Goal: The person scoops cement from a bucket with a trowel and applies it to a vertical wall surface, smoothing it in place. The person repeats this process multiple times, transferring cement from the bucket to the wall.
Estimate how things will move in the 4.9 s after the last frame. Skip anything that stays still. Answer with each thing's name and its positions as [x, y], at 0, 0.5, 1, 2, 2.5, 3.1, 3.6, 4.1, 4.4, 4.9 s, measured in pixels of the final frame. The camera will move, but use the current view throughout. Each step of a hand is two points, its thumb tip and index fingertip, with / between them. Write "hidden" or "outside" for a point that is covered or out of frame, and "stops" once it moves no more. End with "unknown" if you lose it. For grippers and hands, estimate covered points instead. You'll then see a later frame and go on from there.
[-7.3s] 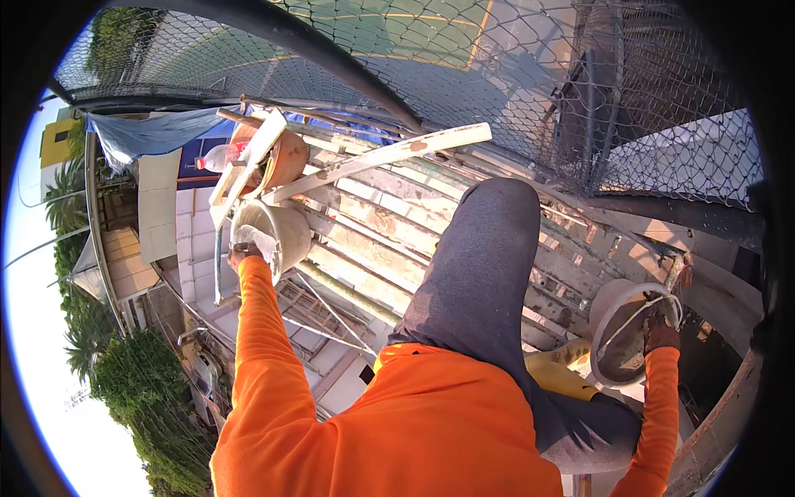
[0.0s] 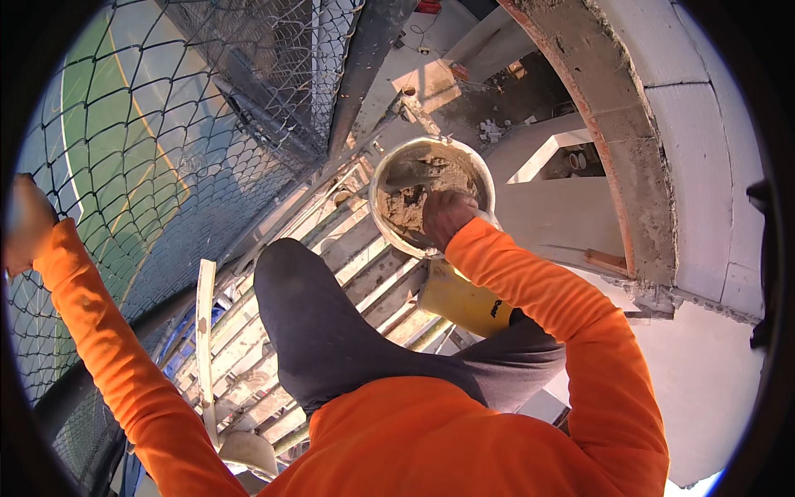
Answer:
trowel with wooden handle: [420, 201] [440, 211] [468, 224] [468, 224] [468, 224] [468, 224] [468, 224] [468, 224] [468, 224] [459, 205]
translucent plastic cup: hidden hidden hidden [242, 462] [230, 462] [212, 460] [265, 242] [396, 208] [399, 209] [357, 211]
right hand: [448, 219]/[448, 200] [468, 230]/[475, 217] [382, 133]/[387, 95] unknown

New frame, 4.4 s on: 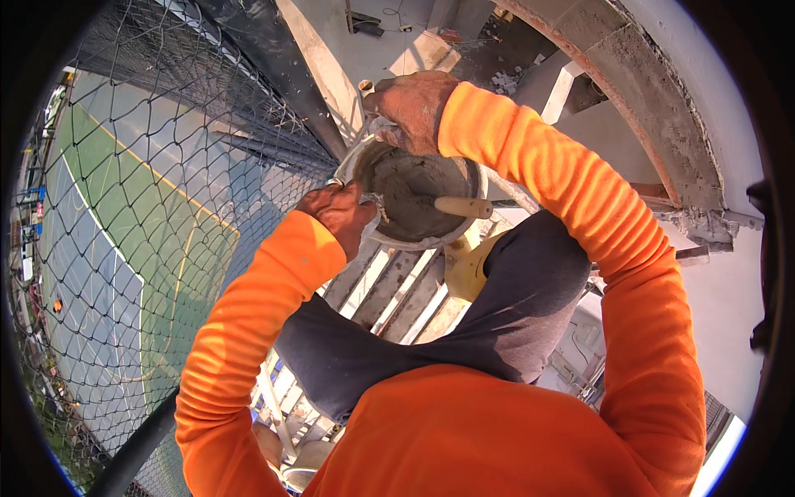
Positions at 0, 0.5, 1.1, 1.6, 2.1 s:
trowel with wooden handle: [443, 205] [437, 189] [411, 162] [413, 165] [405, 174]
translucent plastic cup: [365, 219] [312, 241] [226, 454] [328, 491] hidden
left hand: [344, 229]/[364, 215] [299, 275]/[303, 262] [230, 469]/[232, 473] outside [181, 439]/[170, 442]
right hand: [387, 138]/[378, 117] [472, 203]/[455, 182] [446, 164]/[434, 160] [445, 173]/[440, 166] [437, 185]/[434, 180]

